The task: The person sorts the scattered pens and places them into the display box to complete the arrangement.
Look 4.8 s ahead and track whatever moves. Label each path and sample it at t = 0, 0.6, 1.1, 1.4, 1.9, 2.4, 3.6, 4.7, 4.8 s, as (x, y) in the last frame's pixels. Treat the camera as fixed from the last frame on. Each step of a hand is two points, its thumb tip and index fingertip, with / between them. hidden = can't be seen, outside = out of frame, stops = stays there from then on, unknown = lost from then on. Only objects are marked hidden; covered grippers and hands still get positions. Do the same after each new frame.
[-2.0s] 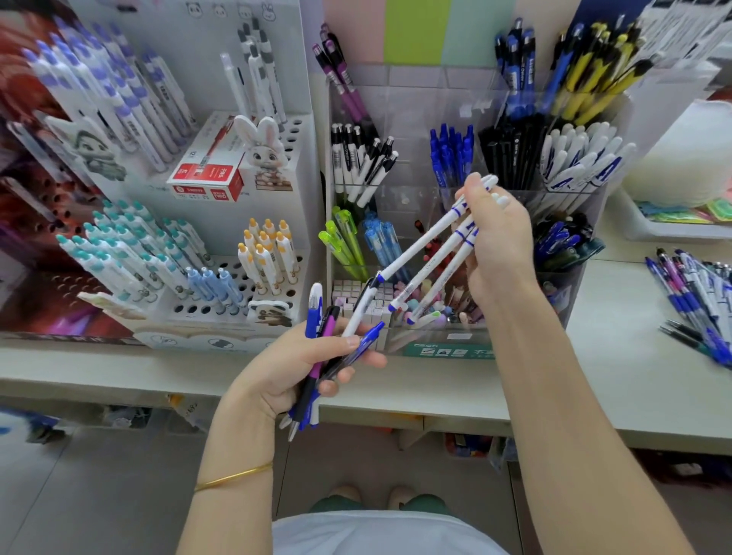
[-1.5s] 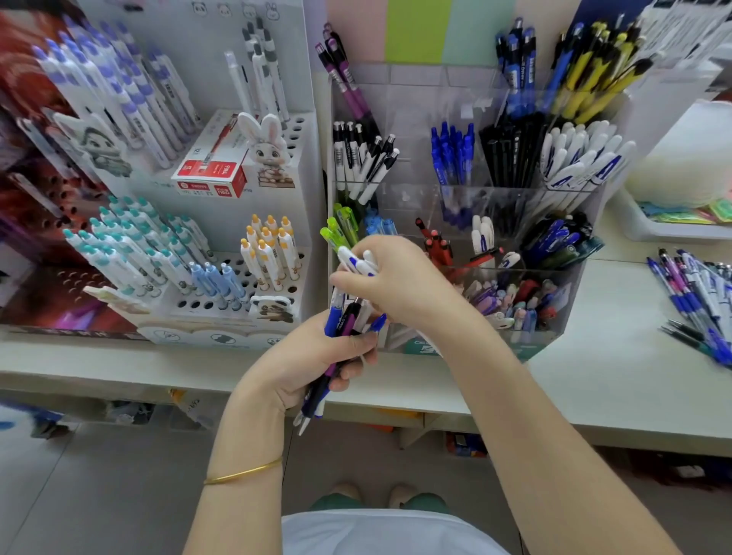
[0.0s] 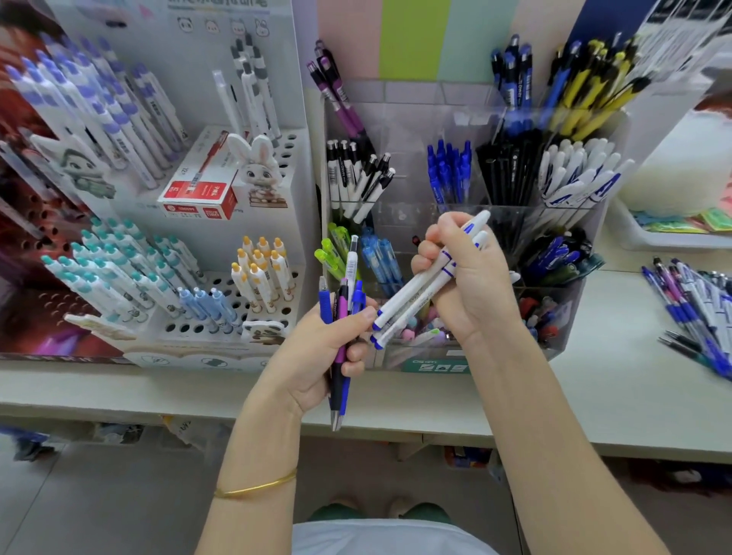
bunch of white pens with blue clips: (429, 280) (530, 296) (640, 233) (547, 227) (502, 248) stops
bunch of translucent blue pens: (345, 349) (450, 346) (496, 331) (505, 318) (487, 304) (477, 308) (475, 249) (461, 268) (443, 271)
purple pen with black grip: (340, 349) (418, 356) (443, 334) (444, 334) (432, 326) (424, 326) (378, 313) (352, 290) (359, 287)
white pen with black grip: (349, 298) (428, 294) (446, 282) (448, 272) (433, 269) (425, 267) (388, 281) (361, 249) (371, 244)
left hand: (376, 312)/(382, 310) (456, 318)/(463, 325) (476, 302)/(474, 306) (478, 296)/(476, 305) (463, 290)/(462, 296) (455, 293)/(457, 298) (404, 289)/(407, 308) (395, 284)/(387, 289) (410, 281)/(404, 288)
right hand: (433, 219)/(444, 221) (499, 270)/(518, 280) (603, 203)/(615, 220) (508, 225)/(527, 237) (507, 248)/(530, 219) (506, 276)/(501, 260) (427, 233)/(430, 242) (407, 288)/(411, 282) (398, 306)/(402, 289)

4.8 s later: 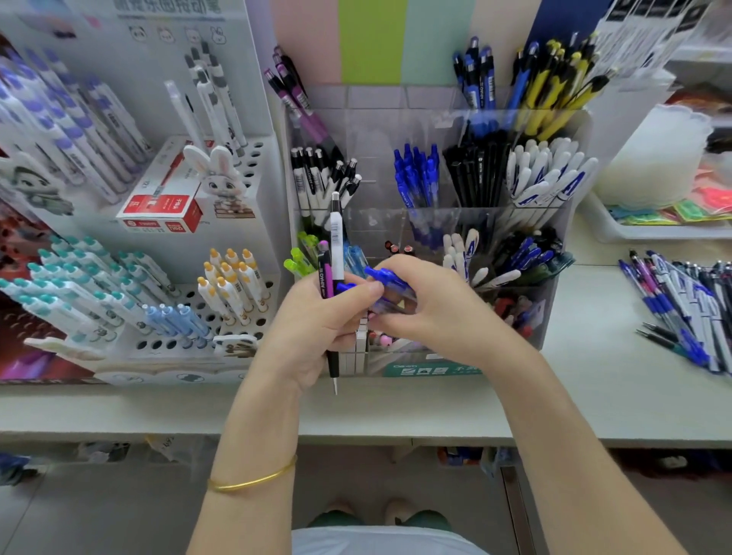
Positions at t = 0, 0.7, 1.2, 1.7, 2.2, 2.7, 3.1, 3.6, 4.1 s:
bunch of translucent blue pens: (391, 286) (487, 187) (453, 151) (417, 171) (426, 163) stops
purple pen with black grip: (326, 298) (366, 292) (366, 281) (364, 271) (352, 272) (338, 288) (329, 228) (340, 25) (324, 108)
white pen with black grip: (336, 254) (373, 254) (375, 244) (375, 241) (361, 238) (366, 247) (353, 210) (361, 19) (346, 95)
left hand: (379, 289)/(371, 297) (386, 264)/(397, 257) (384, 265)/(394, 255) (383, 234)/(401, 244) (363, 245)/(386, 251) (348, 278)/(361, 255) (342, 236)/(330, 241) (312, 204)/(309, 187) (300, 206)/(304, 191)
right hand: (367, 315)/(371, 297) (484, 151)/(471, 178) (434, 152)/(439, 139) (418, 171)/(424, 163) (418, 182)/(428, 143) (332, 246)/(331, 249) (319, 212)/(330, 216) outside (313, 80)/(343, 53)

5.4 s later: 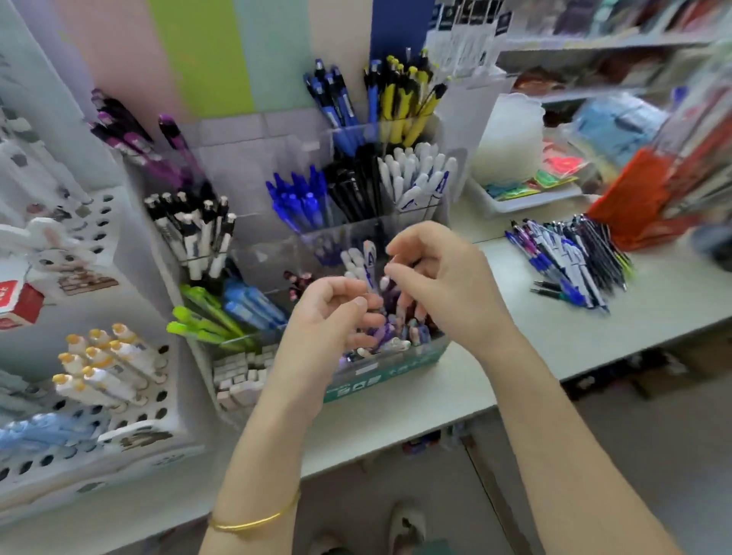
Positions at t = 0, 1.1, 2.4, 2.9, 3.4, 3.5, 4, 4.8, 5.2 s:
bunch of assorted pens: (555, 261) (584, 233) (551, 245) (543, 251) (530, 263) (525, 265) (533, 238) (511, 196) (499, 227)
teal pen with black grip: hidden hidden (537, 270) (532, 279) (515, 279) (508, 281) (491, 228) (480, 199) (481, 228)
bunch of pink, blue and teal pens: hidden hidden (551, 242) (538, 254) (535, 255) (534, 254) (552, 248) (556, 233) (556, 233)
left hand: (360, 300)/(369, 288) (576, 251)/(525, 234) (529, 279)/(507, 255) (525, 279)/(508, 263) (503, 292)/(502, 281) (497, 294)/(496, 284) (509, 252)/(487, 252) (480, 231)/(474, 206) (478, 259)/(454, 242)
right hand: (389, 268)/(390, 257) (581, 259)/(576, 257) (552, 250)/(535, 241) (542, 289)/(527, 260) (556, 273)/(538, 260) (560, 269)/(540, 259) (550, 248)/(535, 241) (479, 207)/(463, 199) (473, 239)/(459, 231)

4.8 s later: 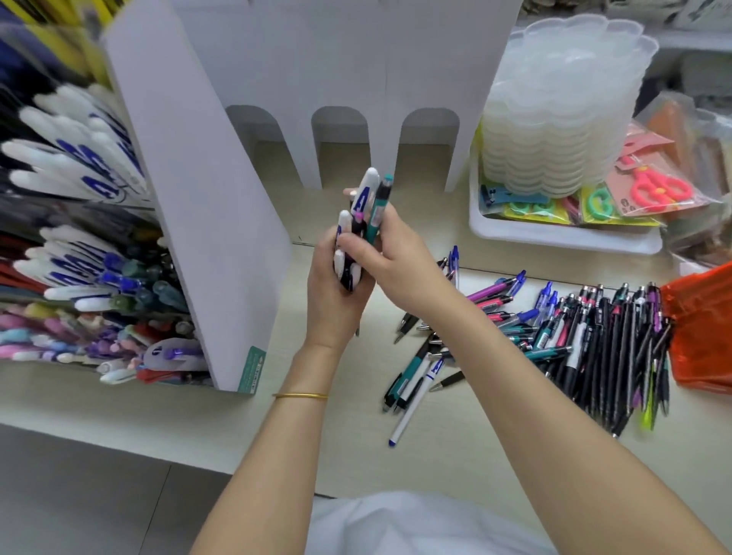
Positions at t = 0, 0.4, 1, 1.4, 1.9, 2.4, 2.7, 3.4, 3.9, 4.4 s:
bunch of assorted pens: (356, 235) (343, 277) (341, 251) (337, 261) (334, 258) (332, 260) (329, 259) (341, 313) (362, 328) (365, 321)
teal pen with black grip: (376, 212) (364, 256) (391, 233) (351, 251) (352, 257) (349, 277) (346, 289) (342, 313) (366, 329) (369, 324)
purple pen with black grip: (440, 285) (440, 285) (440, 285) (440, 285) (440, 285) (440, 285) (435, 294) (423, 317) (416, 306) (387, 322)
left hand: (375, 259)/(354, 221) (372, 295)/(341, 259) (368, 259)/(344, 242) (366, 276)/(342, 253) (349, 268)/(341, 261) (349, 269)/(342, 262) (348, 272)/(330, 263) (362, 283)/(362, 283) (389, 302)/(385, 300) (392, 298)/(397, 303)
right hand: (340, 227)/(343, 203) (338, 270)/(327, 249) (358, 252)/(370, 200) (344, 269)/(345, 274) (338, 276)/(333, 269) (313, 269)/(318, 251) (362, 262)/(348, 238) (431, 317)/(408, 316) (412, 327)/(404, 325) (494, 327)/(471, 320)

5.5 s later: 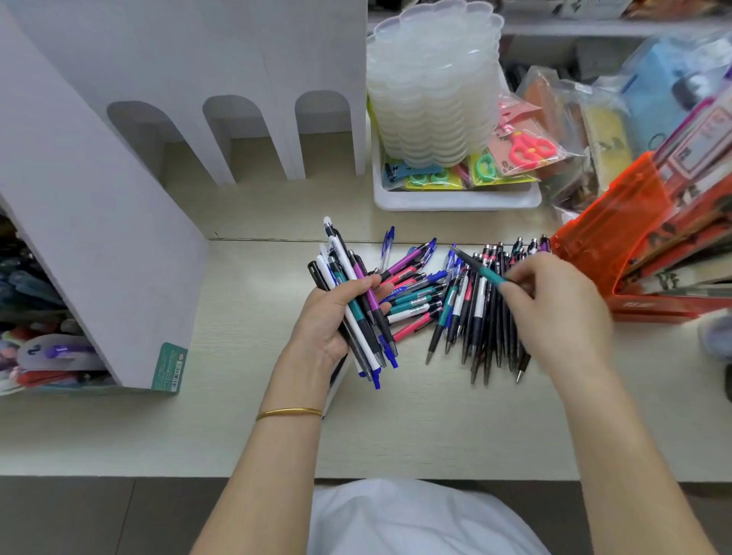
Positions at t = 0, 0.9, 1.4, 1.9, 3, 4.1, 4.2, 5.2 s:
bunch of assorted pens: (352, 309) (252, 256) (250, 251) (242, 257) outside outside outside outside
teal pen with black grip: (355, 309) (261, 267) (256, 267) (263, 272) outside outside outside outside
teal pen with black grip: (489, 275) hidden hidden hidden outside outside outside outside
purple pen with black grip: (373, 300) (260, 243) (297, 251) (263, 251) outside outside outside outside
left hand: (378, 282)/(381, 283) (289, 265)/(262, 240) (286, 268)/(249, 222) (292, 264)/(261, 233) outside outside outside outside
right hand: (508, 278)/(504, 278) (311, 252)/(267, 263) (278, 261)/(254, 251) (239, 257)/(218, 249) outside outside outside outside

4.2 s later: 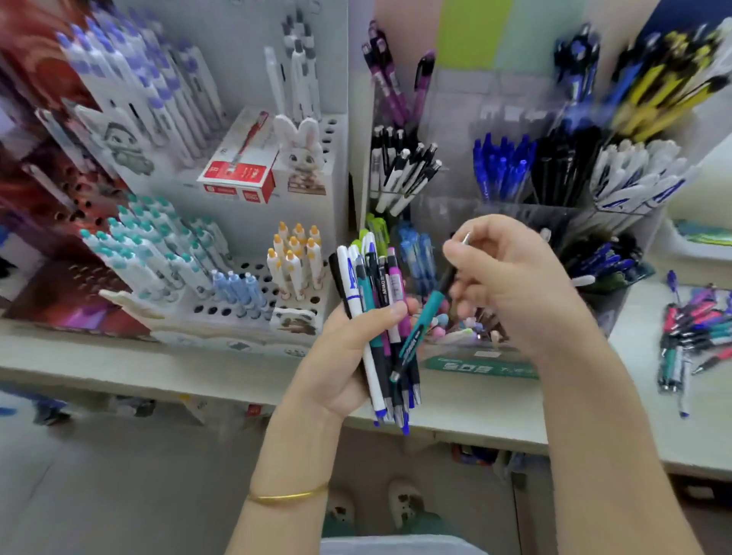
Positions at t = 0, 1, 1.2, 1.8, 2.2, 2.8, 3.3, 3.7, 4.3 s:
bunch of assorted pens: (375, 326) (381, 302) (369, 299) (383, 281) (401, 312) (380, 238) (422, 163) (434, 156) (402, 213)
teal pen with black grip: (373, 320) (380, 291) (374, 295) (406, 296) (416, 333) (459, 172) (499, 24) (440, 87) (440, 87)
teal pen with black grip: (426, 315) (400, 288) (392, 292) (415, 288) (428, 328) (470, 181) (509, 32) (452, 87) (452, 87)
purple pen with black grip: (399, 309) (396, 270) (391, 274) hidden hidden (400, 226) (448, 152) (463, 150) (489, 84)
left hand: (409, 309)/(421, 293) (425, 279)/(413, 267) (425, 286)/(405, 268) (424, 307)/(395, 265) (445, 284)/(445, 287) (405, 200)/(400, 203) (458, 123)/(452, 127) (476, 131)/(467, 123) (436, 171)/(429, 178)
right hand: (444, 246)/(453, 247) (432, 303)/(417, 299) (415, 275)/(405, 251) (398, 290)/(393, 270) (433, 270)/(424, 261) (530, 112)/(531, 103) outside (477, 36)/outside (464, 99)/(466, 93)

